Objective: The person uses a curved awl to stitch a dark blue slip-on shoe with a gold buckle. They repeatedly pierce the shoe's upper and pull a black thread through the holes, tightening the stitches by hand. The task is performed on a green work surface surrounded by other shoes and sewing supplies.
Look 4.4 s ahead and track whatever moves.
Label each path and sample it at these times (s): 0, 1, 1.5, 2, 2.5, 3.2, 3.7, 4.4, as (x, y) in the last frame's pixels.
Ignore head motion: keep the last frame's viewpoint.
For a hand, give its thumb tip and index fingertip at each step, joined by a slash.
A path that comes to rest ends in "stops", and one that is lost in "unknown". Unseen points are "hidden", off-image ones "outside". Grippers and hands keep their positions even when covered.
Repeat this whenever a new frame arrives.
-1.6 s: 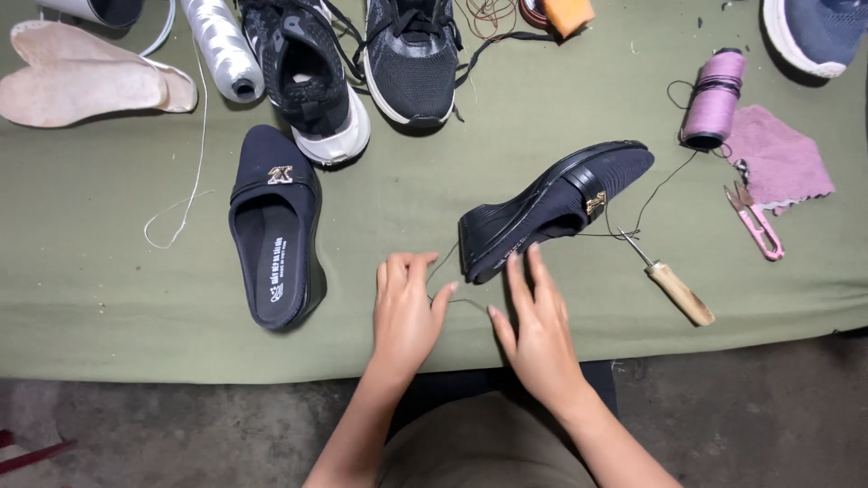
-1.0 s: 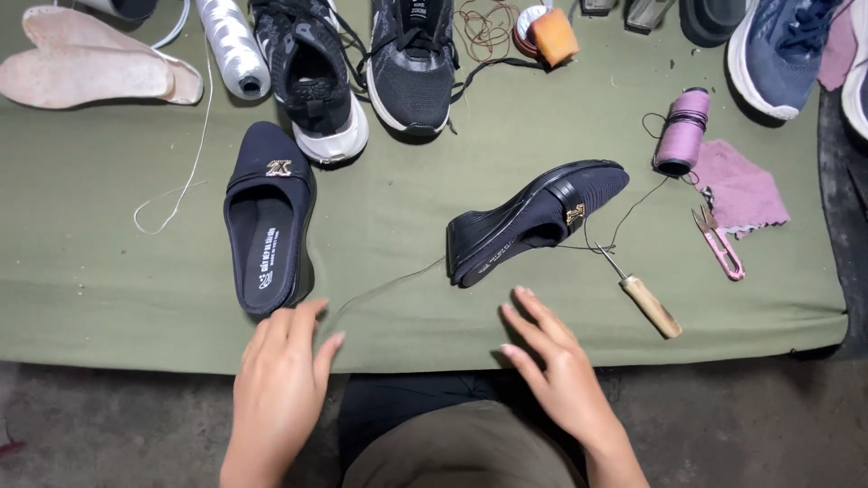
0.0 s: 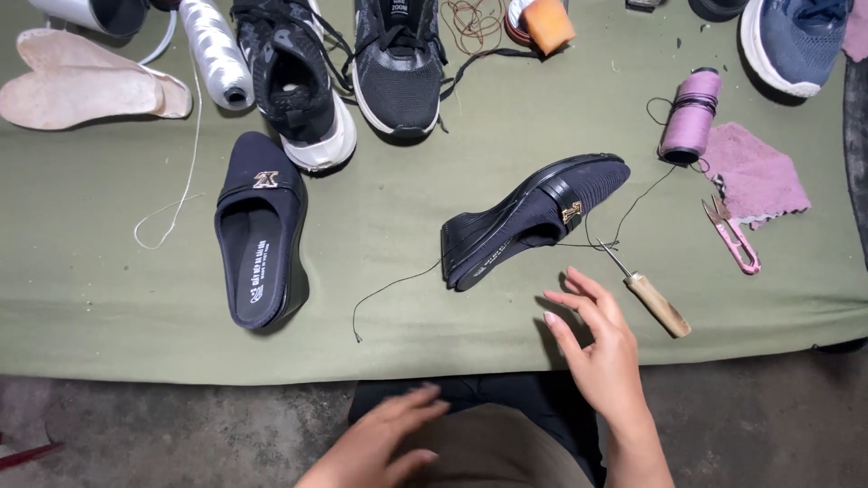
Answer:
awl with wooden handle: (651, 298) (651, 298) (651, 298) (651, 298) (642, 283) (618, 279) (558, 238) (573, 192)
left hand: (433, 458)/(446, 404) (518, 228)/(511, 198) (503, 217)/(513, 192) (502, 216)/(510, 204) (510, 221)/(508, 204) (497, 182)/(499, 191) (500, 196)/(506, 193) (496, 182)/(494, 194)
right hand: (550, 318)/(545, 301) (525, 240)/(531, 223) (530, 244)/(536, 232) (531, 245)/(535, 233) (617, 264)/(643, 239) (611, 275)/(607, 252) (552, 240)/(548, 220) (561, 198)/(556, 190)

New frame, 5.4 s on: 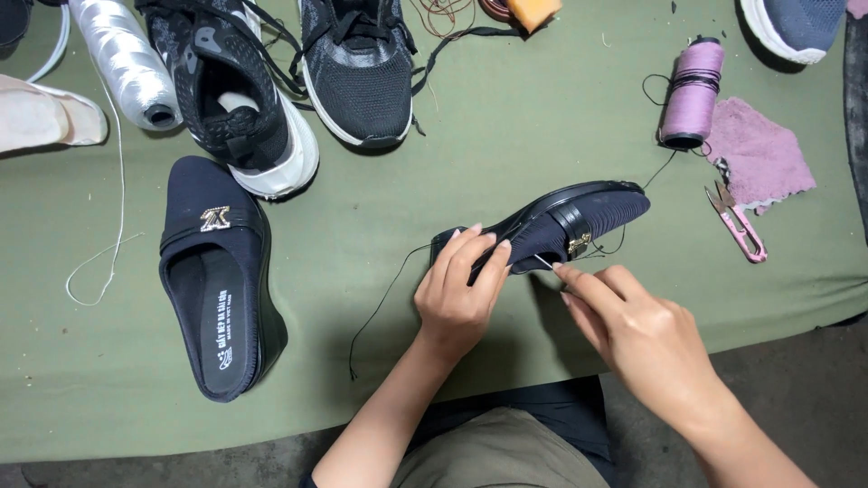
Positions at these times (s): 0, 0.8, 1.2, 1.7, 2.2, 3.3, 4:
dark blue slip-on shoe with gold buckle: (540, 235) (545, 230) (542, 232) (539, 224) (537, 217) (542, 210) (541, 210)
awl with wooden handle: (576, 285) (560, 281) (545, 297) (541, 295) (555, 283) stops
left hand: (504, 251)/(506, 247) (502, 241)/(503, 232) (504, 248)/(506, 240) (505, 247)/(510, 234) (508, 238)/(508, 235) stops
right hand: (573, 299)/(563, 272) (559, 292)/(556, 265) (540, 298)/(543, 273) (539, 307)/(537, 281) (554, 298)/(548, 270) (559, 293)/(541, 263) (583, 308)/(544, 265)

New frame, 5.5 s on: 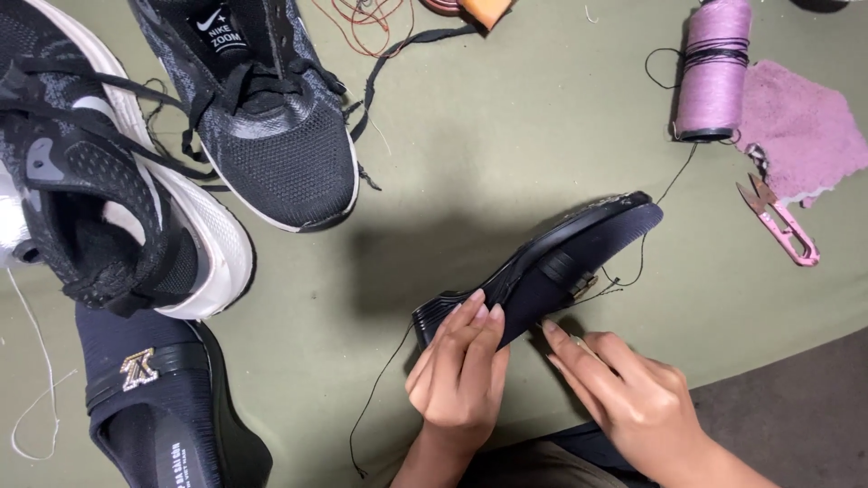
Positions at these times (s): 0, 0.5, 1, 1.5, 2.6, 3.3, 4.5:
right hand: (559, 351)/(551, 327) (554, 348)/(550, 323) (548, 343)/(549, 322) (546, 348)/(546, 326) (547, 331)/(545, 319) (558, 339)/(535, 327) (548, 343)/(544, 316)

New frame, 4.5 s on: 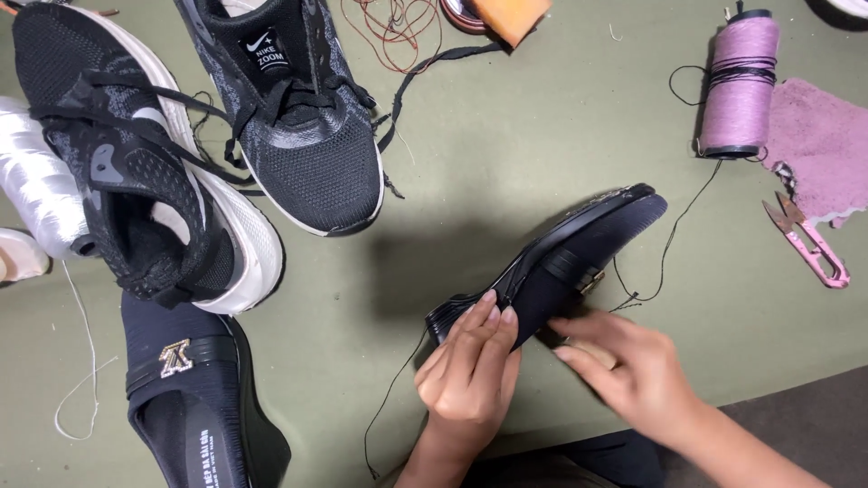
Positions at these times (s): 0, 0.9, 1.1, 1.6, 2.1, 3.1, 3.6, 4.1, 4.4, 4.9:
dark blue slip-on shoe with gold buckle: (545, 278) (542, 277) (542, 281) (549, 289) (547, 288) (540, 286) (540, 287) (540, 289) stops
awl with wooden handle: (587, 352) (582, 339) (581, 342) (587, 344) (586, 339) (585, 339) (583, 341) (575, 351) (564, 352) (564, 357)
left hand: (506, 315)/(512, 321) (509, 320)/(511, 320) (513, 329)/(510, 318) (474, 311)/(466, 302) (477, 293)/(475, 316) (484, 313)/(491, 313) (484, 311)/(488, 313) (484, 311)/(489, 314) (485, 317)/(490, 320) (486, 314)/(489, 322)
right hand: (561, 355)/(558, 327) (563, 344)/(550, 325) (562, 347)/(551, 323) (566, 353)/(587, 309) (573, 345)/(589, 324) (569, 344)/(575, 339) (570, 348)/(579, 343) (558, 357)/(576, 347) (561, 350)/(562, 361) (574, 331)/(577, 367)

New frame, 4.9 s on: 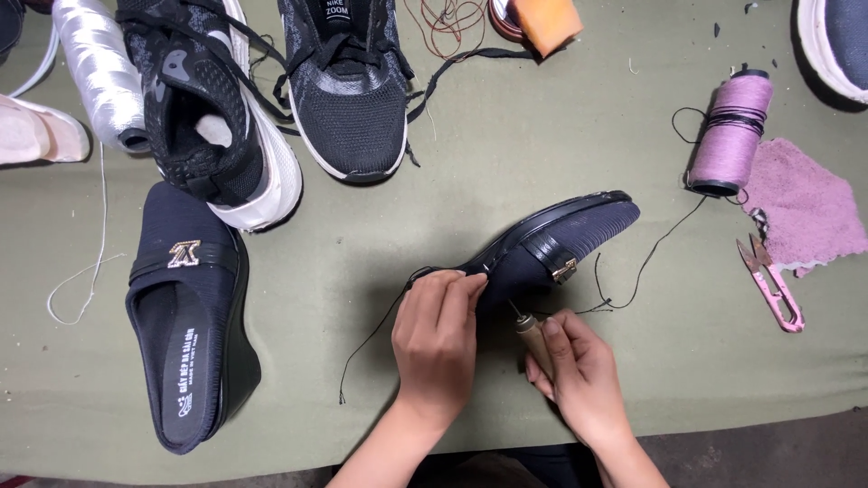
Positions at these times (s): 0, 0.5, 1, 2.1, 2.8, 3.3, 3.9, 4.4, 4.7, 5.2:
dark blue slip-on shoe with gold buckle: (523, 266) (523, 264) (524, 263) (543, 257) (554, 266) (556, 272) (558, 276) (549, 237) (550, 240) (549, 231)
awl with wooden handle: (536, 343) (536, 337) (521, 331) (535, 327) (557, 336) (567, 333) (573, 336) (597, 333) (672, 320) (688, 342)
black thread: (604, 304) (604, 303) (605, 303) (605, 303) (605, 303) (605, 303) (608, 308) (568, 311) (588, 310) (536, 251)
left hand: (474, 275)/(475, 282) (473, 278)/(476, 282) (506, 302)/(485, 282) (493, 268)/(503, 267) (497, 276)/(498, 271) (504, 276)/(498, 274) (501, 281)/(501, 279) (496, 262)/(477, 229) (509, 273)/(474, 240) (511, 221)/(498, 220)
right hand: (549, 321)/(545, 355) (538, 335)/(538, 336) (528, 328)/(524, 332) (528, 332)/(538, 309) (567, 329)/(533, 336) (566, 346)/(568, 320) (566, 350)/(577, 322) (598, 341)/(600, 312) (669, 329)/(681, 304) (544, 272)/(549, 258)

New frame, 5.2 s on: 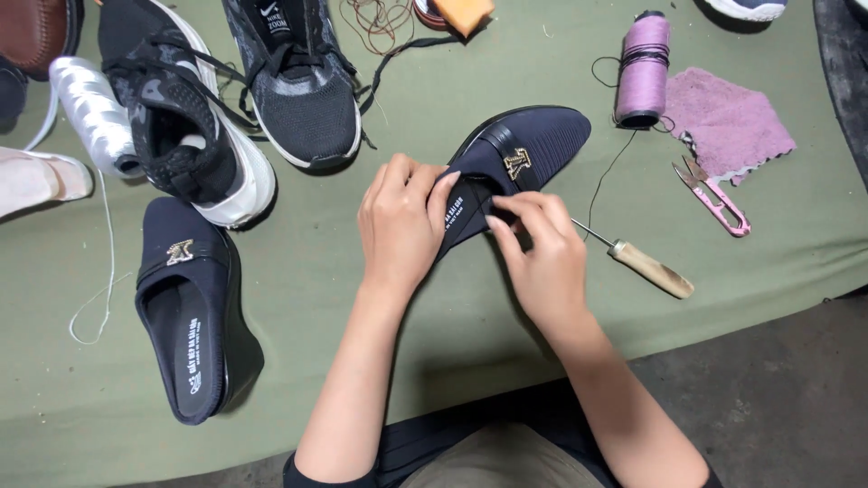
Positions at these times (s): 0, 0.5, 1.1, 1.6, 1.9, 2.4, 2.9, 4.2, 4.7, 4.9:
dark blue slip-on shoe with gold buckle: (488, 178) (465, 171) (467, 166) (459, 171) stops
black thread: (491, 206) (466, 172) (466, 177) (463, 160) (463, 155) (454, 157) stops
left hand: (454, 174)/(444, 178) (425, 159)/(417, 178) (452, 166)/(441, 157) (435, 155)/(431, 150) (430, 161)/(429, 156) (432, 154)/(430, 149) (433, 156)/(429, 153) (436, 148)/(432, 147) stops
right hand: (494, 217)/(494, 202) (477, 182)/(478, 185) (475, 182)/(475, 184) (484, 166)/(484, 173) (482, 154)/(482, 158) (462, 156)/(460, 150) (463, 146)/(461, 143) (465, 163)/(461, 164) stops

